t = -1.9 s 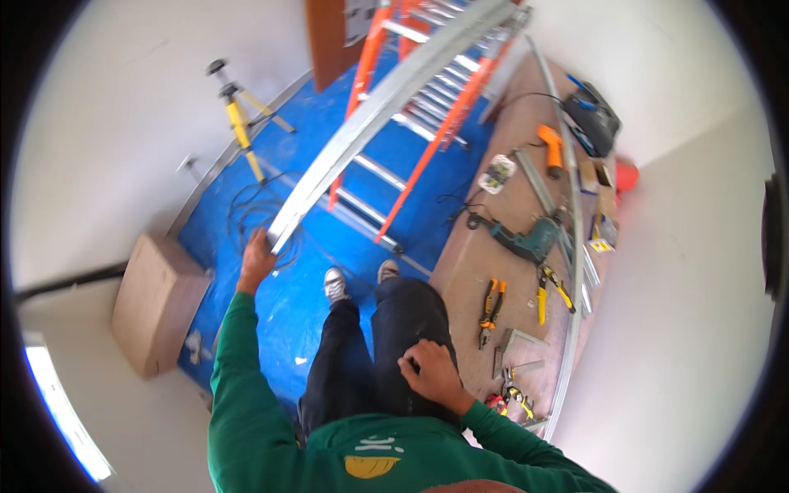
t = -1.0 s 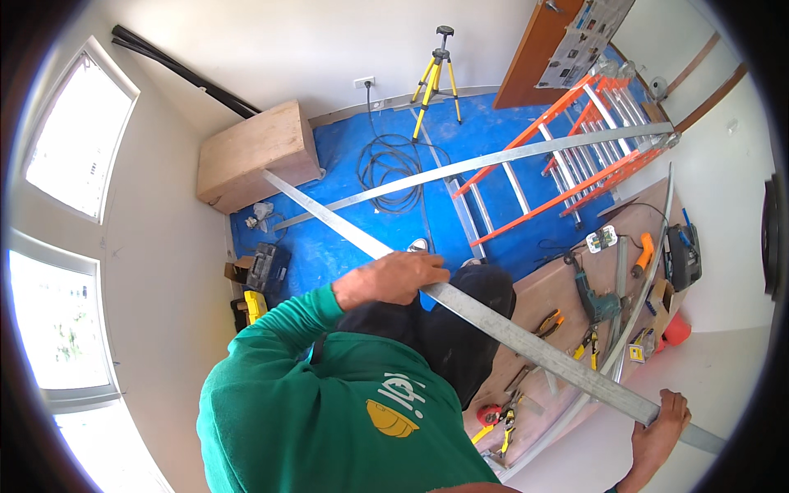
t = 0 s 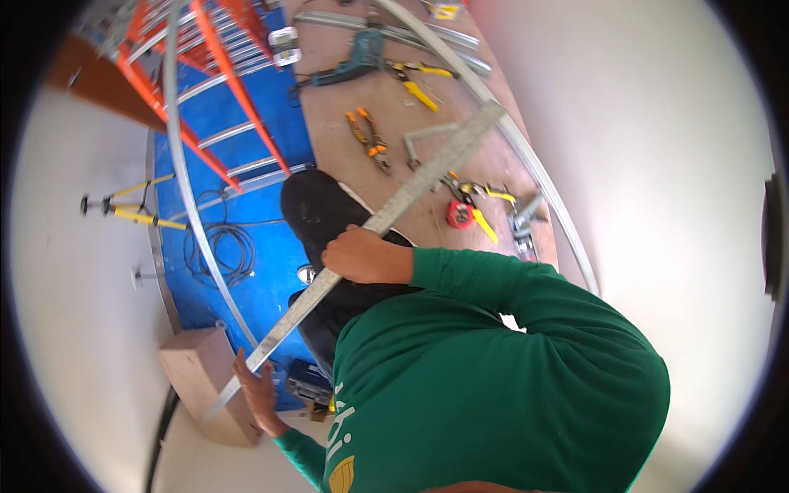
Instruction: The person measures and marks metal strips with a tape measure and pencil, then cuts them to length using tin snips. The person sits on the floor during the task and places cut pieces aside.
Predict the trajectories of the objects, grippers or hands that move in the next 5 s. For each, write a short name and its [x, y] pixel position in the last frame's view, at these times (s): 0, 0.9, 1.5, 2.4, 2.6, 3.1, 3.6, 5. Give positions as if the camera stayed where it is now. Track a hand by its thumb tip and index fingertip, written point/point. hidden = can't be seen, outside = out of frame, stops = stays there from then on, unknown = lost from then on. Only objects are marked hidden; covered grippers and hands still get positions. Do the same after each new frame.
long galvanized metal strip: [323, 283] [316, 285] [275, 307] [293, 328] [299, 332] [302, 324] [276, 339] [263, 414]
yellow-handled tin snips: [472, 195] [472, 195] [472, 195] [470, 173] [495, 141] [551, 93] [473, 170] [429, 199]
left hand: [269, 367]/[242, 347] [311, 305]/[299, 277] [283, 315]/[270, 298] [287, 346]/[282, 338] [293, 347]/[284, 338] [306, 326]/[287, 323] [267, 338]/[273, 326] [244, 426]/[249, 412]
right hand: [342, 270]/[341, 266] [487, 202]/[482, 185] [480, 191]/[483, 183] [474, 161]/[470, 152] [494, 128]/[488, 125] [530, 80]/[520, 68] [468, 148]/[467, 143] [422, 171]/[417, 166]

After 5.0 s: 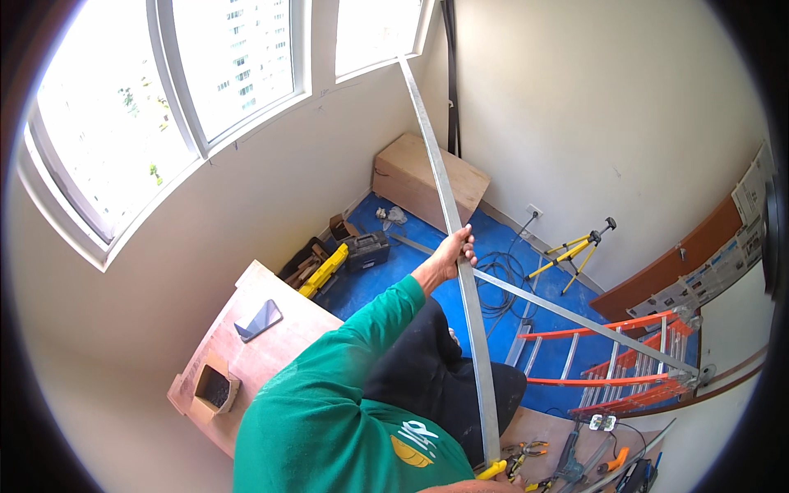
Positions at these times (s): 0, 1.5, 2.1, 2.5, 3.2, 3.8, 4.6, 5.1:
long galvanized metal strip: [459, 244] [444, 295] [457, 302] [461, 298] [462, 301] [470, 304] [464, 296] [465, 298]
yellow-handled tin snips: [503, 467] [514, 445] [472, 470] [476, 468] [488, 467] [485, 464] [482, 457] [481, 456]
left hand: [468, 222]/[471, 238] [448, 318]/[454, 341] [461, 319]/[464, 335] [472, 317]/[472, 331] [455, 311]/[471, 337] [461, 306]/[478, 334] [455, 304]/[471, 332] [456, 302]/[471, 330]
right hand: [503, 470]/[504, 469] [511, 457]/[504, 445] [469, 491]/[474, 476] [470, 488]/[467, 483] [483, 482]/[485, 478] [484, 478]/[490, 472] [479, 473]/[486, 467] [478, 473]/[488, 459]

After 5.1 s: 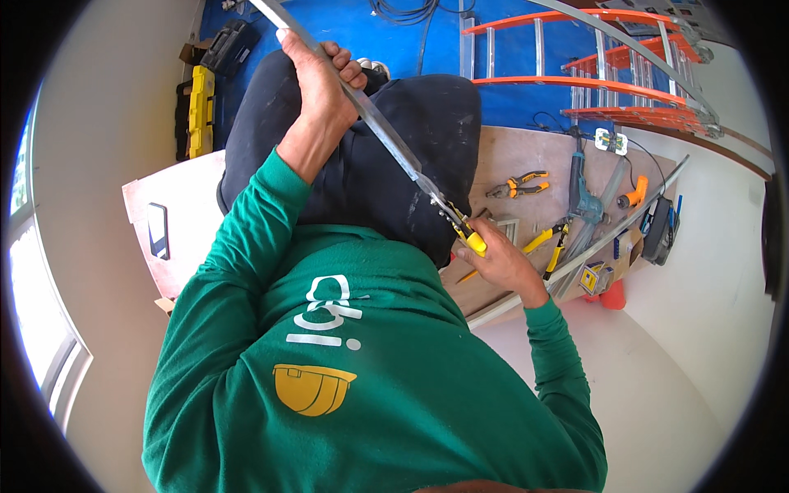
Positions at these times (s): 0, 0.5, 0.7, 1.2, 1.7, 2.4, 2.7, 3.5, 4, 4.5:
long galvanized metal strip: [286, 22] [284, 22] [283, 21] [293, 28] [308, 54] [303, 44] [286, 34] [237, 44] [245, 46] [247, 46]
yellow-handled tin snips: [457, 222] [454, 223] [452, 222] [452, 221] [449, 221] [442, 224] [444, 233] [418, 228] stops
left hand: [276, 36]/[331, 55] [276, 38]/[329, 55] [276, 37]/[329, 55] [278, 36]/[332, 54] [277, 40]/[326, 60] [277, 38]/[327, 58] [262, 41]/[317, 57] [215, 49]/[257, 65] [220, 48]/[263, 66] [223, 45]/[264, 62]
right hand: [461, 252]/[469, 222] [453, 258]/[462, 230] [458, 256]/[464, 236] [457, 251]/[461, 229] [452, 244]/[454, 230] [439, 249]/[447, 236] [443, 271]/[457, 254] [434, 274]/[435, 247] stops

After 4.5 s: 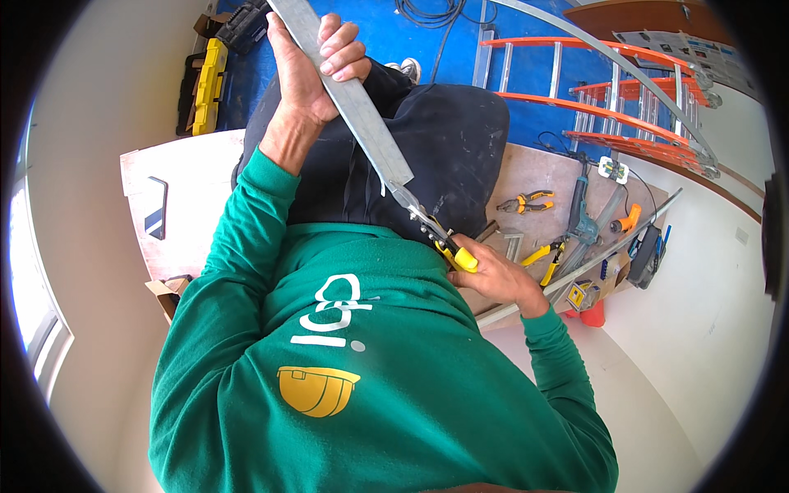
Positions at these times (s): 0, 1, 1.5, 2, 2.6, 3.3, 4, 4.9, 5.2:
long galvanized metal strip: [300, 22] [301, 19] [302, 17] [309, 31] [324, 44] [319, 36] [308, 14] outside outside
yellow-handled tin snips: [439, 234] [438, 235] [438, 235] [439, 234] [440, 236] [437, 229] [436, 221] [490, 193] [479, 196]
left hand: [270, 16]/[318, 44] [269, 14]/[318, 41] [271, 15]/[318, 41] [277, 17]/[322, 47] [280, 11]/[325, 37] [282, 17]/[328, 41] [282, 11]/[327, 37] outside/[267, 9] outside
right hand: [449, 278]/[452, 257] [447, 280]/[447, 252] [447, 279]/[447, 254] [443, 268]/[453, 250] [439, 270]/[451, 257] [437, 252]/[452, 246] [438, 260]/[445, 254] [525, 178]/[557, 141] [513, 175]/[551, 140]

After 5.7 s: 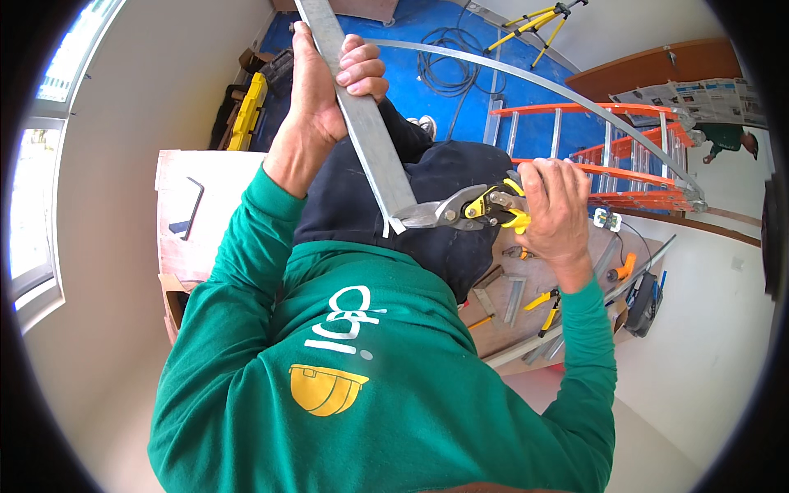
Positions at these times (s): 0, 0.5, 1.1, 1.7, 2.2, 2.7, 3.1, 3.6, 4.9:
long galvanized metal strip: [323, 25] [331, 38] [396, 8] [373, 24] [367, 16] [380, 15] [382, 19] [331, 48] [306, 32]
yellow-handled tin snips: [478, 207] [472, 176] [513, 266] [479, 291] [490, 303] [480, 306] stops
orange and black pliers: [518, 253] [518, 253] [518, 253] [518, 253] [518, 253] [516, 251] [542, 236] [467, 207] [434, 202]
left hand: [300, 24]/[339, 53] [319, 51]/[357, 80] [371, 10]/[420, 39] [358, 11]/[389, 39] [349, 18]/[390, 44] [368, 21]/[404, 54] [371, 33]/[412, 61] [314, 50]/[356, 78] [282, 30]/[328, 51]
right hand: [512, 197]/[520, 165] [508, 197]/[511, 171] [479, 276]/[485, 284] [453, 285]/[460, 298] [456, 311]/[481, 322] [526, 262]/[532, 235] [533, 247]/[528, 243] [484, 231]/[473, 186] [453, 190]/[436, 163]

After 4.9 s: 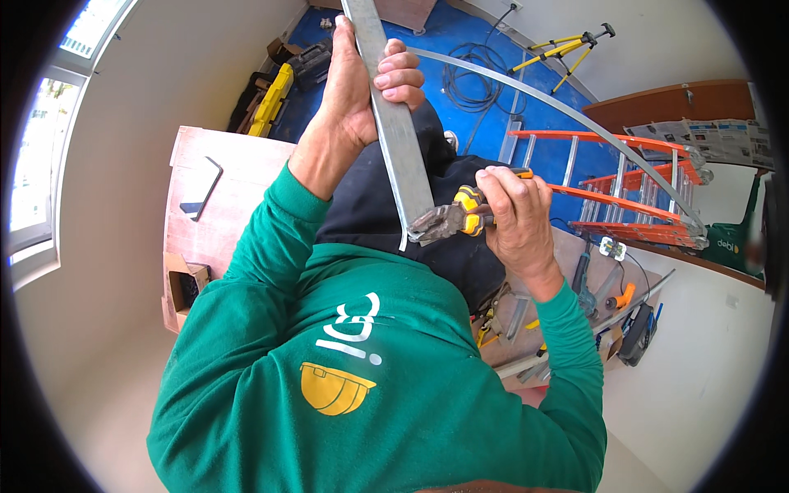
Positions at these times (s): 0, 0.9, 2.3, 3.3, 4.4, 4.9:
long galvanized metal strip: [366, 27] [366, 30] [498, 88] [484, 92] [481, 88] [487, 93]
orange and black pliers: [466, 212] [468, 210] [544, 286] [547, 263] [551, 248] [549, 271]
left hand: [341, 20]/[387, 50] [343, 24]/[386, 52] [531, 132]/[537, 156] [520, 142]/[519, 162] [525, 148]/[516, 159] [526, 147]/[528, 159]
right hand: [484, 203]/[477, 174] [495, 181]/[488, 168] [533, 295]/[525, 289] [531, 263]/[526, 261] [537, 253]/[535, 255] [541, 273]/[536, 274]

